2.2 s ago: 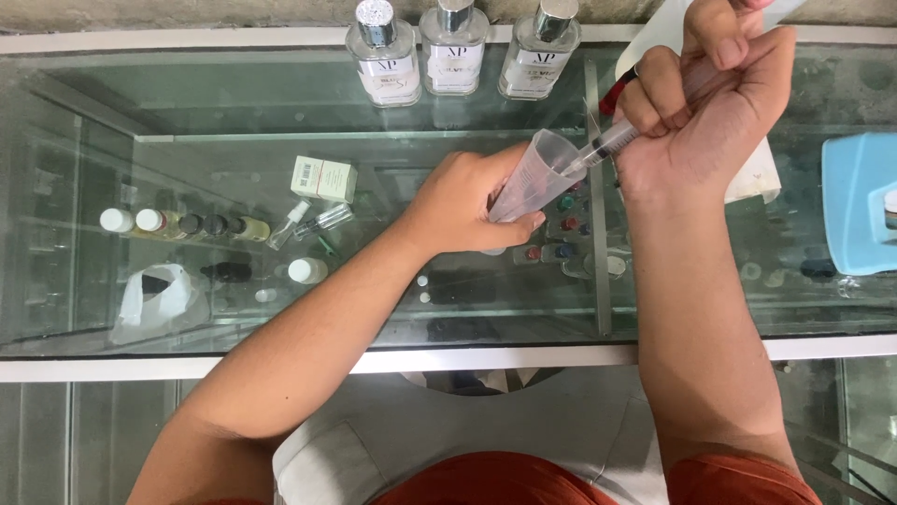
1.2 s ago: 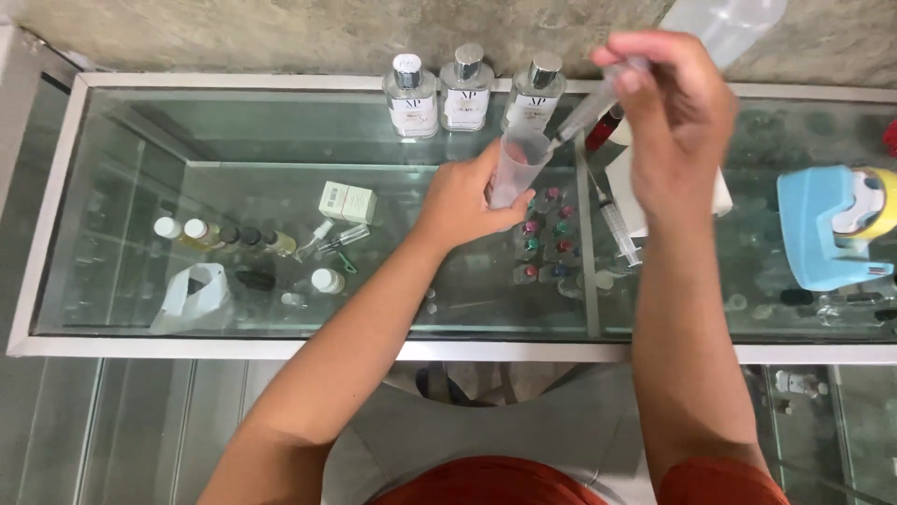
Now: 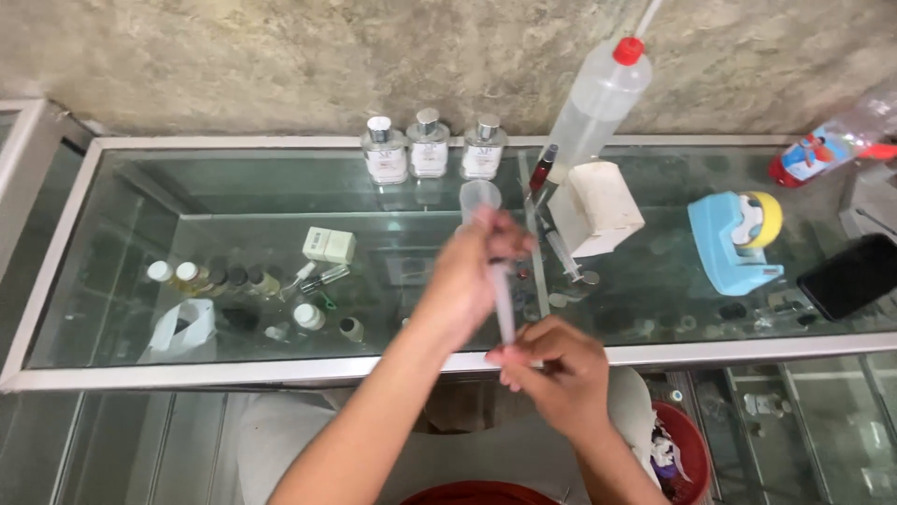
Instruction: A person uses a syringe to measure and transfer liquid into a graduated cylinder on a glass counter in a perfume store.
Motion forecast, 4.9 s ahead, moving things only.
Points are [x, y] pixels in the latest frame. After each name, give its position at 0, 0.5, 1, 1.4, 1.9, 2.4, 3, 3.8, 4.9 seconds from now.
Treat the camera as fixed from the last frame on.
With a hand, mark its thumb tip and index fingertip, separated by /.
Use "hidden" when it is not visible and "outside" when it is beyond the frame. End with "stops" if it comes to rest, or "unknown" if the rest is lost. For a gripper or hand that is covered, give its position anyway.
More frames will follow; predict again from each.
clear plastic syringe with needle: [503, 297] [535, 281] [548, 289] [551, 295] [551, 276] [543, 289] [529, 289] [523, 277] [526, 278]
left hand: [482, 213]/[510, 227] [531, 248]/[550, 276] [550, 251]/[550, 300] [577, 278]/[580, 299] [555, 241]/[557, 260] [535, 235]/[552, 279] [441, 290]/[444, 252] [439, 285]/[438, 258] [440, 287]/[438, 258]
right hand: [495, 360]/[510, 361] [528, 333]/[542, 339] [535, 344]/[549, 338] [549, 359]/[559, 362] [552, 338]/[573, 343] [536, 359]/[557, 368] [528, 327]/[534, 321] [524, 311]/[536, 303] [525, 309]/[538, 304]

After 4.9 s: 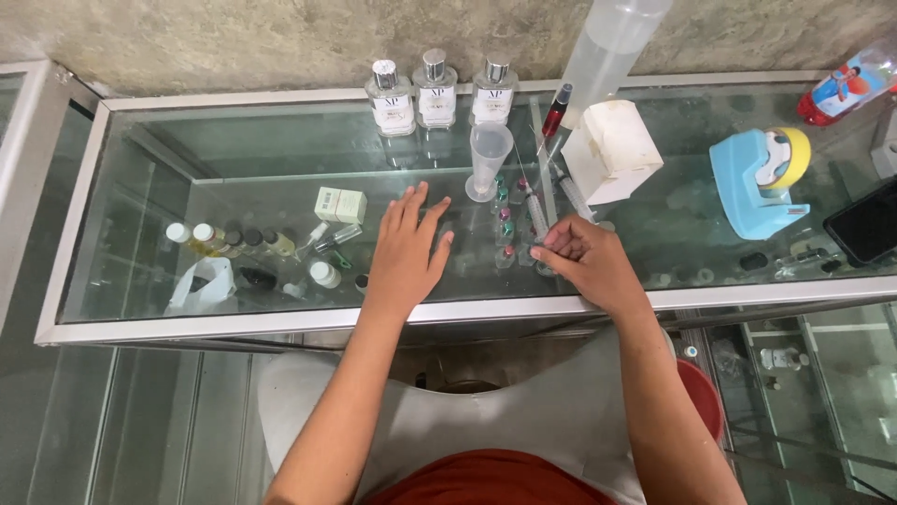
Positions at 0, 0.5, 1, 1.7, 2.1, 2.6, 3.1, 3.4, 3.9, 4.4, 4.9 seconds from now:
clear plastic syringe with needle: [537, 217] [534, 213] [534, 213] [531, 210] [531, 209] [526, 203] stops
left hand: [450, 233]/[447, 204] [448, 230]/[447, 202] [448, 229]/[446, 202] [450, 228]/[447, 200] [448, 228]/[447, 200] [450, 229]/[448, 198] [451, 226]/[444, 190] [453, 226]/[444, 190] [451, 227]/[442, 190] [464, 231]/[452, 183] [465, 227]/[466, 189]
right hand: [536, 252]/[549, 246] [536, 253]/[547, 246] [538, 254]/[548, 248] [533, 253]/[546, 246] [535, 252]/[547, 245] [540, 247]/[543, 237] [539, 248]/[536, 232] stops

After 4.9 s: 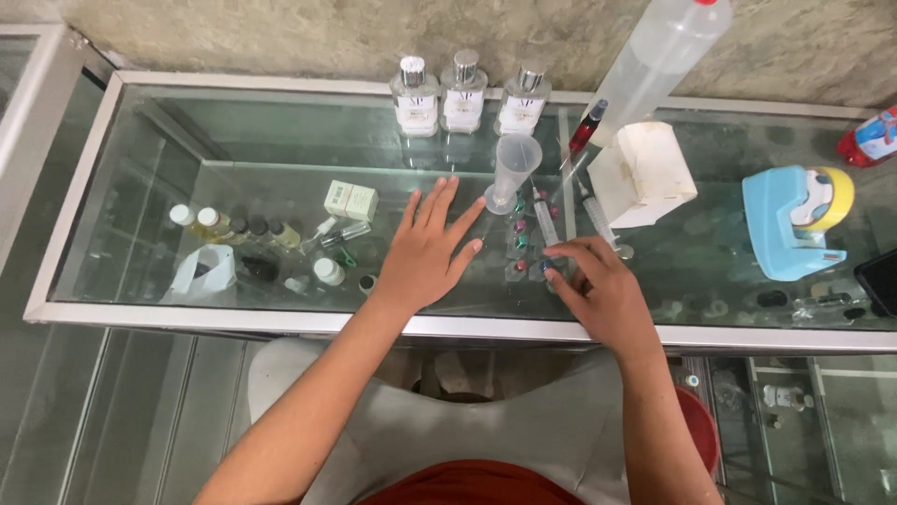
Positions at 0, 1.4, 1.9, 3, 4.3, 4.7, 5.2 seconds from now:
clear plastic syringe with needle: [545, 220] [545, 220] [545, 220] [545, 220] [691, 74] [620, 64] [556, 96]
left hand: [480, 242]/[484, 201] [503, 256]/[504, 211] [436, 216]/[405, 173] [488, 241]/[472, 178] [507, 201]/[504, 186] [508, 203]/[489, 198] [522, 209]/[502, 196]
right hand: [553, 275]/[548, 254] [551, 274]/[548, 254] [555, 275]/[551, 255] [553, 274]/[550, 253] [752, 48]/[754, 40] [670, 15]/outside [584, 65]/[555, 51]

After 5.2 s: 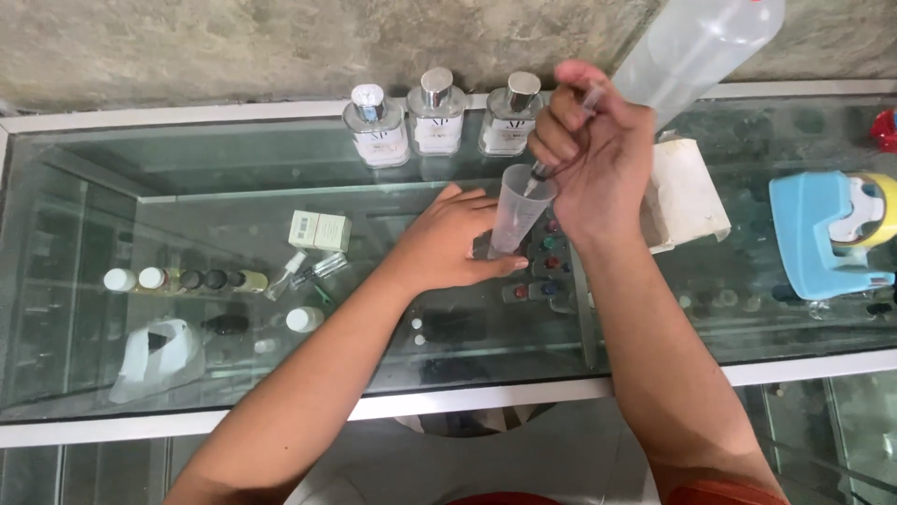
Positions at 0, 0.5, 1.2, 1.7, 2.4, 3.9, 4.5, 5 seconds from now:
translucent plastic graduated cylinder: [517, 210] [514, 219] [516, 217] [518, 218] [514, 212] [516, 238] stops
clear plastic syringe with needle: [566, 136] [557, 140] [576, 134] [575, 147] [582, 130] [589, 146] [576, 147] [588, 156]
left hand: [528, 266]/[502, 248] [516, 270]/[488, 250] [516, 268]/[498, 247] [521, 266]/[504, 243] [510, 258]/[489, 243] [523, 269]/[499, 247] stops
right hand: [604, 97]/[563, 78] [587, 81]/[546, 79] [619, 81]/[585, 106] [621, 92]/[596, 107] [638, 76]/[590, 77] [660, 84]/[625, 87] [631, 80]/[598, 72] [660, 82]/[632, 91]

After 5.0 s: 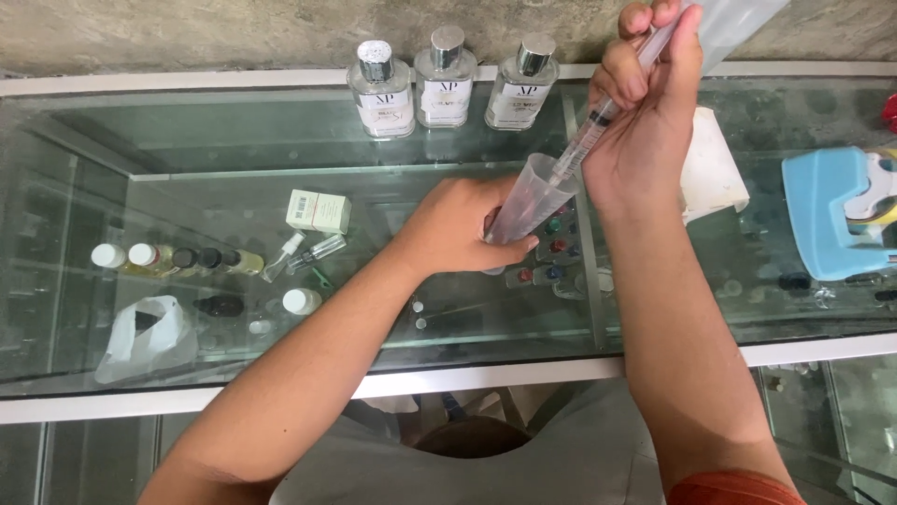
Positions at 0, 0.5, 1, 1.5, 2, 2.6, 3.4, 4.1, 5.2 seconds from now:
clear plastic syringe with needle: [607, 109] [617, 114] [571, 109] [588, 110] [597, 108] [619, 108] [622, 111] [612, 125] [578, 112]
left hand: [530, 242]/[513, 218] [529, 245]/[514, 217] [537, 232]/[523, 189] [525, 241]/[512, 204] [523, 239]/[503, 211] [539, 226]/[511, 209] [541, 230]/[516, 206] [541, 232]/[522, 204] [537, 223]/[502, 203]
right hand: [692, 16]/[658, 32] [710, 24]/[651, 35] [609, 34]/[586, 21] [633, 38]/[608, 29] [680, 42]/[633, 31] [715, 51]/[689, 7] [700, 43]/[673, 49] [657, 64]/[675, 65] [621, 59]/[601, 63]

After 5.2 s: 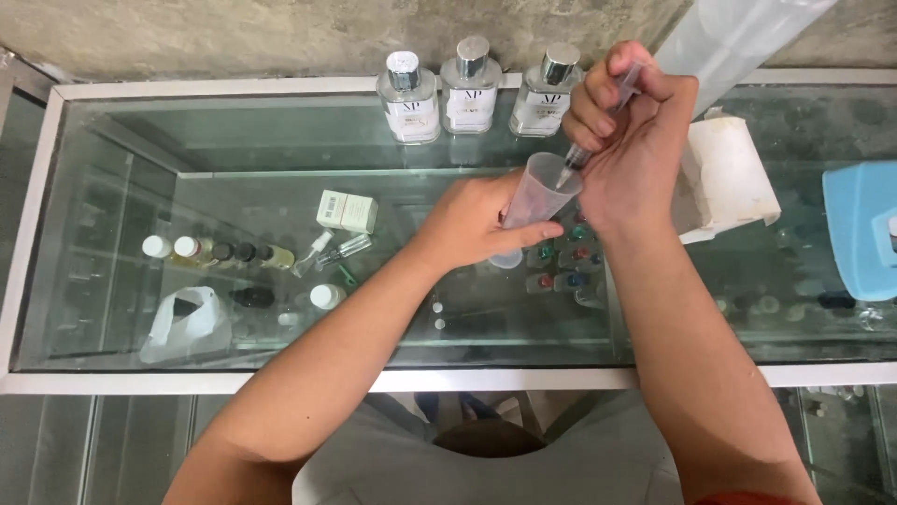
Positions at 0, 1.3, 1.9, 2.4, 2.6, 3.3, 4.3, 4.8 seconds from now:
clear plastic syringe with needle: [596, 126] [603, 120] [607, 122] [607, 121] [610, 121] [623, 125] stops
right hand: [640, 75]/[620, 78] [659, 58]/[629, 59] [663, 64]/[638, 68] [672, 54]/[642, 41] [680, 58]/[647, 19] [695, 51]/[664, 60] [694, 53]/[658, 58] [710, 46]/[677, 38]

